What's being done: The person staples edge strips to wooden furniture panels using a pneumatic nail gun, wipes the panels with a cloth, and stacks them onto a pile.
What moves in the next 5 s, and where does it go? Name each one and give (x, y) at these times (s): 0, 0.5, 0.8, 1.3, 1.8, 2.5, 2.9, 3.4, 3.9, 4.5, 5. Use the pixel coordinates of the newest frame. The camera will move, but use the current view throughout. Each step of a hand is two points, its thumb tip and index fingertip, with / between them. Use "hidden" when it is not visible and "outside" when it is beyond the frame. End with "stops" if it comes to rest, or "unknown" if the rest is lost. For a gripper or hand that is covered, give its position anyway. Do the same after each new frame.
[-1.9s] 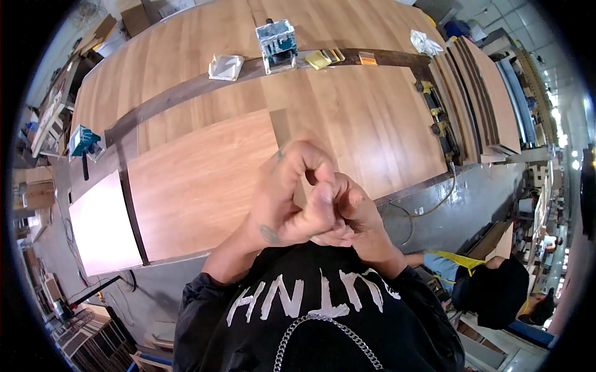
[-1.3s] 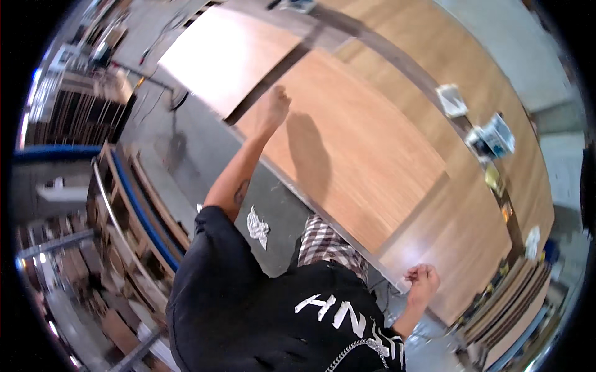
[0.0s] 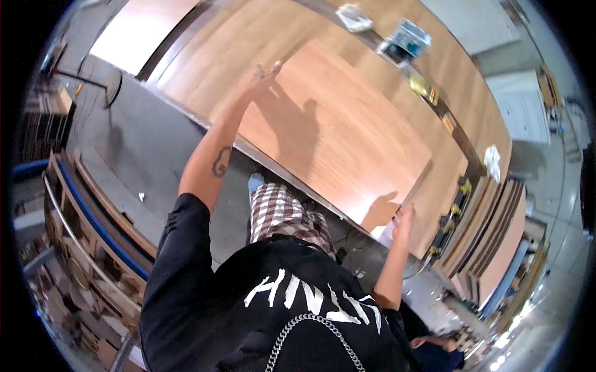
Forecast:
wooden panel: (337, 135) (370, 166) (365, 169) (382, 164) (378, 164) (376, 163) (375, 162) (376, 162) (384, 166) (378, 163) (378, 163)
yellow pneumatic nail gun with hose: (441, 236) (441, 236) (441, 236) (441, 236) (441, 236) (441, 236) (441, 236) (441, 236) (441, 236) (444, 231) (400, 276)
left hand: (282, 66)/(261, 73) (287, 85)/(280, 91) (249, 118)/(263, 110) (260, 152)/(260, 141) (271, 148)/(272, 135) (274, 147)/(274, 145) (274, 147)/(272, 143) (270, 146)/(271, 142) (402, 225)/(413, 212) (394, 218)/(407, 209) (384, 241)/(398, 236)
right hand: (411, 203)/(408, 205) (428, 218)/(422, 217) (423, 238)/(423, 234) (402, 249)/(406, 246) (396, 246)/(400, 244) (395, 246)/(397, 244) (396, 246)/(398, 244) (391, 244)/(394, 243) (388, 245)/(392, 243) (435, 238)/(449, 235) (394, 278)/(395, 276)

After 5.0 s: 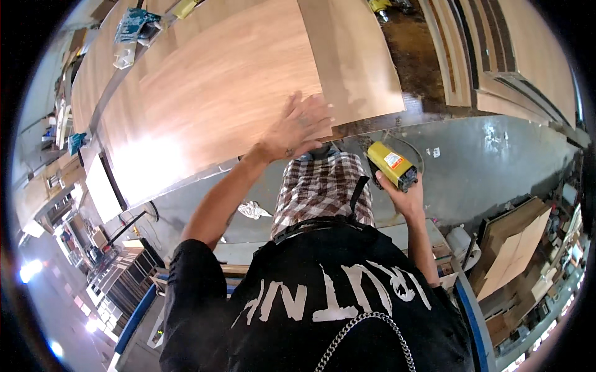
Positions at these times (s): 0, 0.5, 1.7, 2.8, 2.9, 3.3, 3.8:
yellow pneumatic nail gun with hose: (389, 165) (373, 164) (361, 157) (377, 84) (380, 79) (372, 66) (372, 66)
left hand: (319, 141)/(330, 119) (317, 137)/(332, 119) (319, 140)/(332, 121) (248, 159)/(221, 140) (239, 155)/(214, 138) (224, 153)/(204, 142) (246, 225)/(226, 222)
right hand: (377, 175)/(386, 167) (361, 175)/(371, 165) (354, 168)/(362, 154) (357, 102)/(372, 75) (362, 96)/(374, 71) outside outside

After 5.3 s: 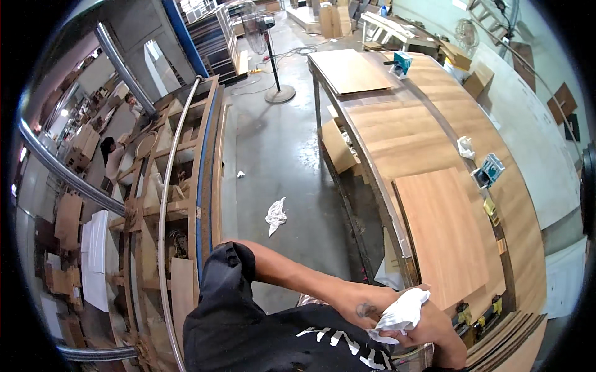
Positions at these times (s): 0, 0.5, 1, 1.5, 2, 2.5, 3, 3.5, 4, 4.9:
yellow pneumatic nail gun with hose: (463, 325) (463, 325) (463, 325) (463, 325) (459, 315) (418, 352) (342, 263) (305, 227) (344, 186) (357, 173)
white wiping cloth: (402, 314) (431, 308) (407, 265) (494, 298) stops
left hand: (383, 330)/(389, 327) (403, 302)/(437, 272) (425, 238)/(425, 252) (425, 303)/(421, 300) (392, 206)/(392, 197) (397, 182)/(397, 183) (387, 179)/(400, 179) (387, 191)/(400, 190) (386, 199)/(396, 198) (389, 194)/(399, 194)
right hand: (384, 337)/(382, 326) (424, 313)/(434, 290) (407, 281)/(434, 269) (493, 300)/(504, 305) (447, 317)/(465, 321) (426, 348)/(419, 355) (342, 259)/(336, 265) (305, 217)/(300, 223) (341, 178)/(338, 186) (349, 167)/(349, 178)

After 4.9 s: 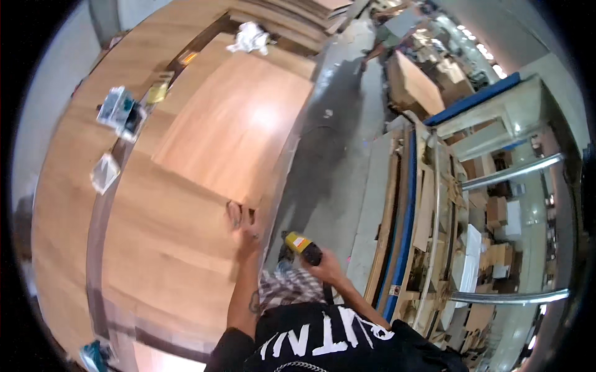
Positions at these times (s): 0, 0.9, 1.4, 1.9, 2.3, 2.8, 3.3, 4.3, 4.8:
yellow pneumatic nail gun with hose: (301, 248) (282, 221) (282, 222) (296, 225) (361, 215) (369, 153) (378, 117) (409, 94) (389, 52)
left hand: (256, 211)/(245, 202) (255, 215)/(249, 201) (255, 217)/(250, 200) (251, 219)/(245, 202) (209, 232)/(203, 227) (219, 233)/(231, 245) (314, 145)/(309, 156) (386, 110)/(379, 82) (363, 68)/(358, 49)
right hand: (302, 261)/(305, 250) (278, 230)/(285, 226) (278, 233)/(284, 226) (291, 235)/(297, 227) (356, 218)/(360, 218) (367, 159)/(369, 159) (380, 123)/(367, 114) (411, 99)/(400, 98) (394, 57)/(383, 54)

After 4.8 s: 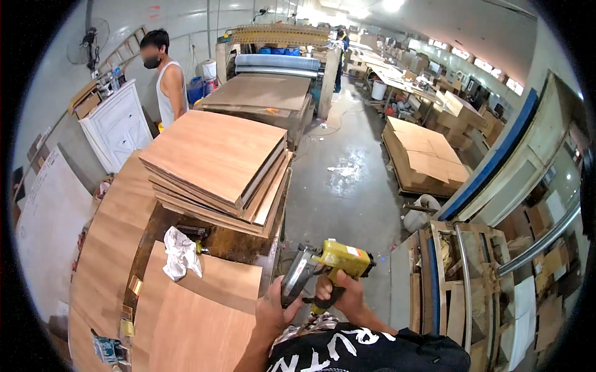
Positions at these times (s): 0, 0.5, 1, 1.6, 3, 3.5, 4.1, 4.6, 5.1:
yellow pneumatic nail gun with hose: (331, 265) (320, 230) (335, 225) (331, 225) (312, 221) (314, 229) (322, 231) (329, 238) (330, 247)
left hand: (299, 298)/(280, 277) (255, 298)/(246, 289) (229, 281)/(233, 291) (222, 275)/(229, 278) (289, 245)/(272, 220) (294, 256)/(272, 231) (304, 262)/(281, 235) (289, 256)/(290, 246) (285, 265)/(303, 269)
right hand: (342, 270)/(324, 266) (345, 222)/(320, 224) (359, 222)/(331, 221) (354, 223)/(330, 221) (337, 210)/(310, 208) (333, 223)/(314, 224) (348, 224)/(320, 221) (355, 230)/(326, 226) (357, 244)/(326, 242)

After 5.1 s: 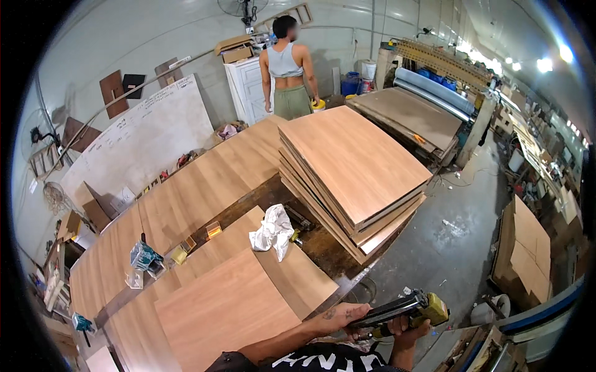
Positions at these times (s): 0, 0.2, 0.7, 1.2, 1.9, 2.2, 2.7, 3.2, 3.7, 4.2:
yellow pneumatic nail gun with hose: (410, 312) (410, 312) (413, 314) (412, 312) (413, 310) (413, 307) (402, 299) (329, 274) (300, 336) outside
left hand: (364, 306)/(375, 316) (365, 305)/(375, 316) (368, 298)/(376, 315) (366, 298)/(374, 315) (367, 296)/(375, 314) (365, 294)/(372, 313) (352, 293)/(363, 295) (313, 305)/(313, 298) (301, 358)/(296, 348) outside
right hand: (431, 322)/(410, 304) (433, 322)/(411, 304) (431, 328)/(410, 312) (431, 324)/(405, 316) (430, 322)/(407, 306) (430, 318)/(407, 302) (433, 299)/(406, 305) (335, 280)/(329, 282) (325, 362)/(324, 340) outside

